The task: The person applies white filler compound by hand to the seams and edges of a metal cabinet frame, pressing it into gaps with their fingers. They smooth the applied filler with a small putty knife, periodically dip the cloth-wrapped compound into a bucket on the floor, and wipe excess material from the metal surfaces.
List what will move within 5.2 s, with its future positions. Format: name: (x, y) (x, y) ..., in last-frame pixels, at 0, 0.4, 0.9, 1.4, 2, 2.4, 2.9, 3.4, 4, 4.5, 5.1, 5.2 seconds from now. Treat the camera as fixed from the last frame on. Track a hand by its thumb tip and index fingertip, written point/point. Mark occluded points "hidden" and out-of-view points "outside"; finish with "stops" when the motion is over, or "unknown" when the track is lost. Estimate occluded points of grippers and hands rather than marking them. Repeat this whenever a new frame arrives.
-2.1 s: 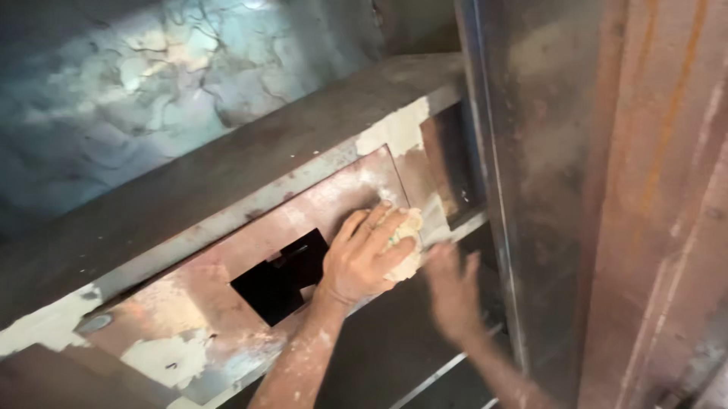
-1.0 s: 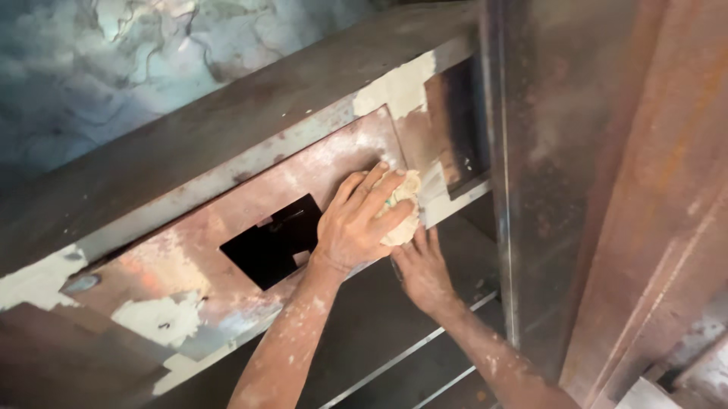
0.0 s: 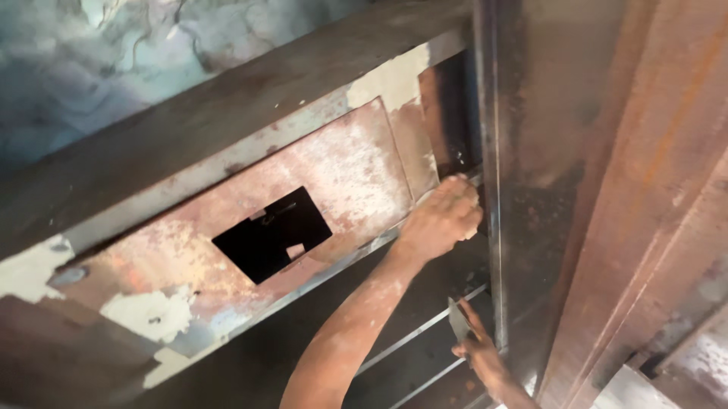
beige wadded cloth: (468, 223) (406, 237) (484, 232) (403, 287) (379, 288) (408, 68) (366, 98) (318, 104) (287, 19) (270, 41) stops
dark grey sandpaper piece: (458, 320) (508, 364) (516, 380) (461, 245) (423, 180) (444, 224) (480, 161) (392, 110) (423, 31) (413, 16) (374, 80) (373, 36)
left hand: (466, 223)/(476, 210) (409, 263)/(412, 253) (484, 226)/(482, 216) (393, 285)/(396, 269) (394, 305)/(383, 281) (415, 106)/(412, 63) (361, 118)/(366, 79) (331, 134)/(299, 87) (299, 64)/outside (284, 59)/(239, 19) (283, 53)/(234, 14) (282, 52)/(234, 12)
right hand: (453, 347)/(457, 291) (499, 370)/(501, 324) (505, 379)/(512, 336) (445, 277)/(468, 235) (406, 208)/(428, 166) (439, 245)/(454, 204) (447, 211)/(486, 163) (376, 102)/(414, 42) (403, 69)/(436, 11) (389, 70)/(425, 1) (348, 119)/(378, 52) (357, 106)/(386, 45)

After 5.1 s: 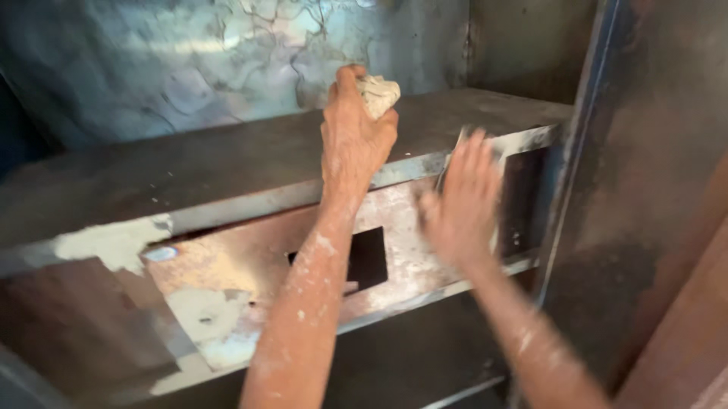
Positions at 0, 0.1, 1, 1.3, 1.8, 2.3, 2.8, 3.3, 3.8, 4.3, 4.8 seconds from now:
beige wadded cloth: (378, 94) (379, 97) (365, 95) (361, 94) (359, 91) (360, 93) (356, 91) (358, 92) (365, 107) (366, 109) (372, 109)
dark grey sandpaper piece: (457, 153) (467, 117) (445, 125) (438, 142) (425, 172) (459, 136) (416, 153) (494, 132) (404, 147) (480, 116) (464, 209)
left hand: (387, 113)/(359, 73) (386, 111)/(360, 71) (374, 112)/(347, 73) (373, 110)/(343, 73) (371, 108)/(340, 72) (371, 106)/(341, 69) (370, 108)/(339, 71) (368, 112)/(337, 72) (370, 121)/(352, 80) (374, 115)/(355, 80) (383, 123)/(359, 90)
right hand: (425, 180)/(467, 131) (436, 171)/(475, 127) (408, 174)/(449, 130) (410, 187)/(442, 150) (419, 181)/(432, 140) (428, 197)/(447, 150) (390, 207)/(418, 156) (456, 136)/(475, 114) (417, 171)/(420, 147) (453, 171)/(485, 127) (439, 219)/(463, 174)

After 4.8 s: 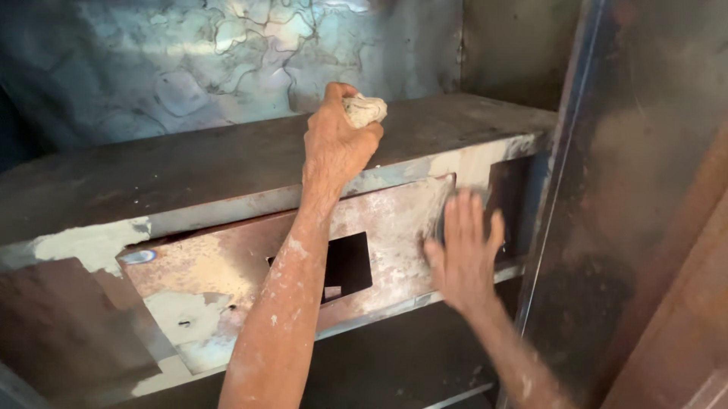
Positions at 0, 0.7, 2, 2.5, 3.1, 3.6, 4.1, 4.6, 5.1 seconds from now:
beige wadded cloth: (364, 111) (362, 109) (350, 104) (349, 99) (343, 97) (346, 95) (344, 90) (361, 99) (342, 97)
dark grey sandpaper piece: (455, 212) (462, 192) (484, 137) (457, 209) (468, 137) (455, 144) (456, 188) (471, 133) (471, 161)
left hand: (374, 125)/(351, 92) (373, 122)/(346, 86) (362, 115)/(335, 84) (362, 108)/(335, 79) (358, 98)/(329, 75) (363, 101)/(330, 76) (361, 96)/(332, 74) (376, 108)/(348, 82) (358, 106)/(331, 82)
right hand: (430, 222)/(455, 178) (446, 223)/(471, 183) (452, 183)/(493, 143) (433, 210)/(467, 162) (427, 204)/(452, 161) (422, 201)/(439, 159) (426, 209)/(447, 167) (441, 197)/(463, 155) (447, 199)/(473, 156)

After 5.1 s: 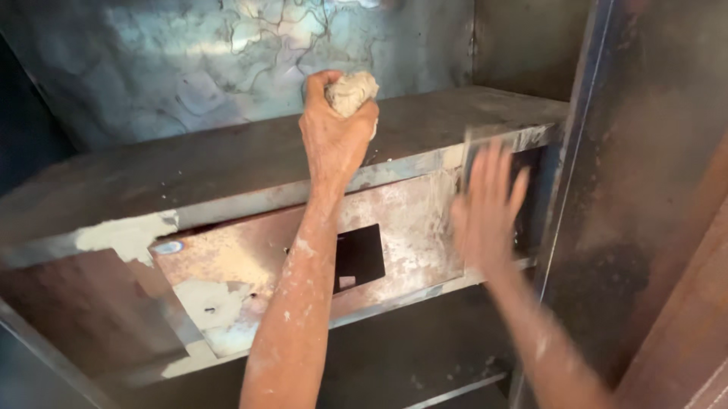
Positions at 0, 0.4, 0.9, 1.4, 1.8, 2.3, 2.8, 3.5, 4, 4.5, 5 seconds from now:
beige wadded cloth: (353, 93) (353, 93) (352, 95) (353, 93) (354, 92) (346, 92) (338, 93) (423, 164) (501, 217) (464, 319) (436, 308)
dark grey sandpaper piece: (481, 153) (474, 187) (506, 103) (474, 181) (469, 200) (494, 102) (402, 151) (493, 176) (540, 299) (474, 147) (466, 169)
left hand: (368, 102)/(341, 79) (368, 104)/(338, 77) (368, 103)/(338, 74) (368, 105)/(336, 79) (371, 103)/(338, 75) (364, 98)/(329, 73) (358, 95)/(324, 70) (430, 173)/(404, 136) (489, 227)/(516, 204) (462, 327)/(480, 314) (434, 326)/(439, 301)
right hand: (457, 191)/(483, 148) (461, 187)/(493, 142) (473, 169)/(511, 129) (447, 190)/(478, 144) (440, 213)/(464, 169) (458, 180)/(487, 136) (402, 192)/(409, 152) (453, 211)/(482, 177) (523, 318)/(560, 286) (444, 195)/(474, 152) (447, 191)/(468, 148)

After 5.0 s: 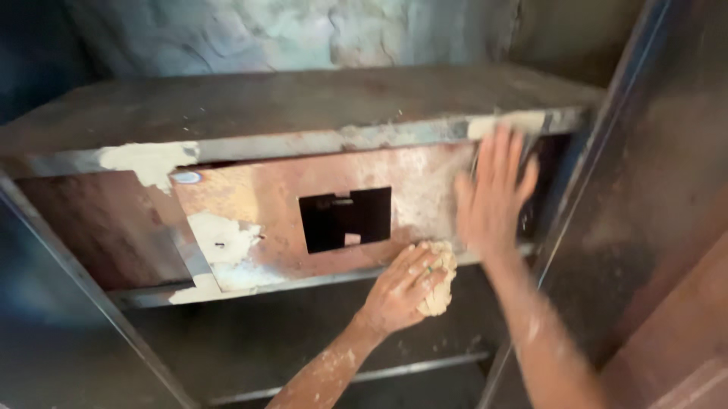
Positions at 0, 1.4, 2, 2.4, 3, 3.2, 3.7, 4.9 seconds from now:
beige wadded cloth: (436, 278) (405, 276) (415, 246) (505, 146) (494, 271) (481, 283) outside outside
dark grey sandpaper piece: (489, 145) (495, 139) (487, 86) (468, 246) outside outside outside hidden
left hand: (430, 295)/(440, 272) (419, 286)/(397, 259) (431, 254)/(405, 232) (495, 181)/(510, 130) (484, 280)/(506, 270) (466, 299)/(478, 290) outside outside
right hand: (467, 164)/(495, 124) (472, 138)/(528, 104) (455, 124)/(492, 75) (443, 248)/(483, 228) (480, 406)/(482, 367) outside outside outside

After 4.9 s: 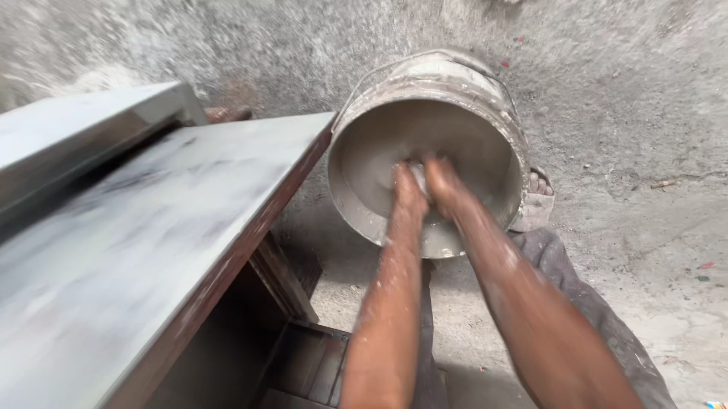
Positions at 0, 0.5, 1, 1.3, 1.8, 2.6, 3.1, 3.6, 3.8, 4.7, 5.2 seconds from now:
beige wadded cloth: (416, 176) (415, 176) (404, 166) (420, 247) (402, 408) outside outside outside outside hidden hidden
dark grey sandpaper piece: hidden (427, 177) (415, 165) (438, 201) outside hidden hidden outside outside outside outside
left hand: (405, 123)/(411, 124) (409, 136)/(410, 130) (416, 124)/(436, 127) (406, 207)/(420, 171) (371, 398)/(411, 318) unknown
right hand: (413, 140)/(398, 155) (405, 195)/(425, 163) (414, 172)/(409, 147) (421, 211)/(431, 158) outside/(426, 310) unknown

